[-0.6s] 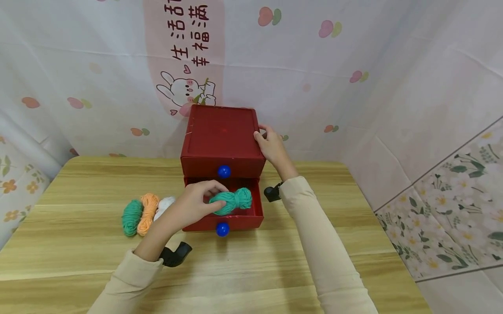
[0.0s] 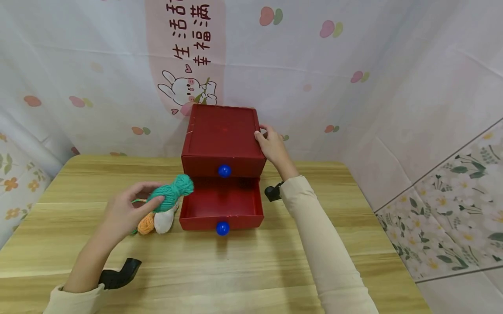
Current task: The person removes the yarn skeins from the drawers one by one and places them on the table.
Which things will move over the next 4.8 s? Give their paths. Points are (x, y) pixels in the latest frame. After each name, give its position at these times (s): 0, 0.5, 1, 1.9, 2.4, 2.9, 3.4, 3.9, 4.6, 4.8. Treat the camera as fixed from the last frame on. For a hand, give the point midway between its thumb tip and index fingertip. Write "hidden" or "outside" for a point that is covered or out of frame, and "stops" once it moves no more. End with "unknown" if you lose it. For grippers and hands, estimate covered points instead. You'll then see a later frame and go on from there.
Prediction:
teal yarn skein: (170, 194) (117, 203) (105, 212) (117, 215) stops
left hand: (164, 192) (108, 204) (95, 215) (107, 216) (102, 213) (161, 219) (220, 236) (227, 232) stops

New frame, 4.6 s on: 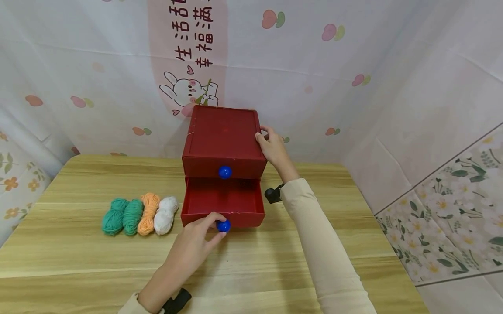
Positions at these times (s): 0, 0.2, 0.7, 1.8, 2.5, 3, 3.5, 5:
red drawer with blue knob: (223, 218) (223, 218) (222, 207) (223, 188) stops
left hand: (228, 230) (228, 230) (226, 218) (227, 194) (227, 192) (227, 192) (226, 193) (228, 206)

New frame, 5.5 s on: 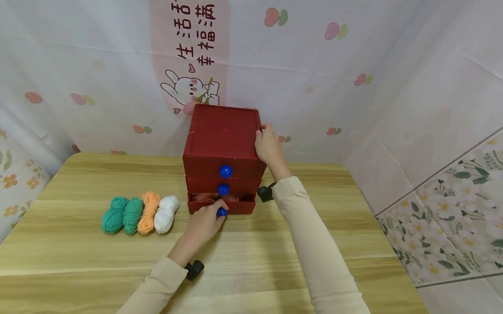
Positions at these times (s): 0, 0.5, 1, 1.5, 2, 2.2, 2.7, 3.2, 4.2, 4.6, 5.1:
red drawer with blue knob: (222, 207) (221, 217) (221, 224) (221, 236) stops
coral orange yarn skein: (206, 197) (206, 197) (206, 197) (206, 197) (206, 197) (206, 197) (211, 217) (212, 217) (166, 204) (108, 205) (85, 212)
left hand: (229, 214) (228, 226) (228, 236) (228, 249) (228, 251) (227, 247) (215, 218) (215, 220) (171, 200) (110, 195) (83, 200)

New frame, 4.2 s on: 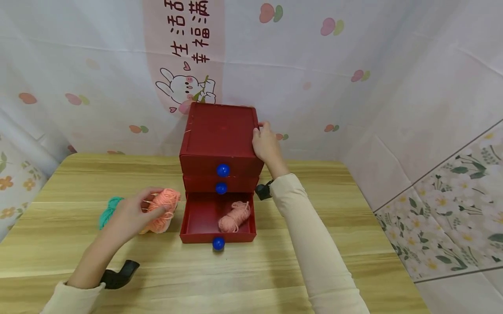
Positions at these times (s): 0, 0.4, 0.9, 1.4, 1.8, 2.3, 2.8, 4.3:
coral orange yarn skein: (162, 204) (103, 207) (80, 213) (93, 215) stops
left hand: (168, 200) (106, 195) (79, 201) (91, 203) (94, 201) (106, 191) (189, 198) (244, 216)

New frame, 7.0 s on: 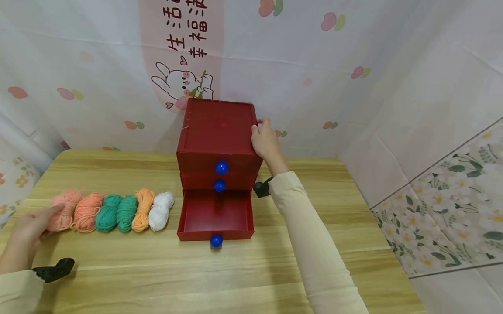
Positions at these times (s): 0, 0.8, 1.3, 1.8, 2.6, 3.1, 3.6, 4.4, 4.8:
red drawer with blue knob: (216, 233) (216, 233) (216, 233) (216, 233) (217, 232) (217, 227) (218, 226) (217, 227) (215, 219)

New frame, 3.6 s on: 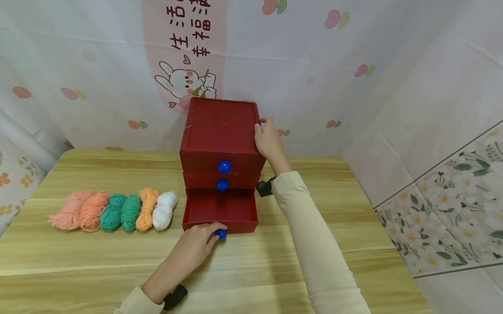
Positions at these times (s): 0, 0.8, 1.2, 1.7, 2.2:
red drawer with blue knob: (221, 225) (220, 227) (218, 219) (220, 209) hidden
left hand: (225, 234) (225, 235) (224, 227) (224, 216) unknown

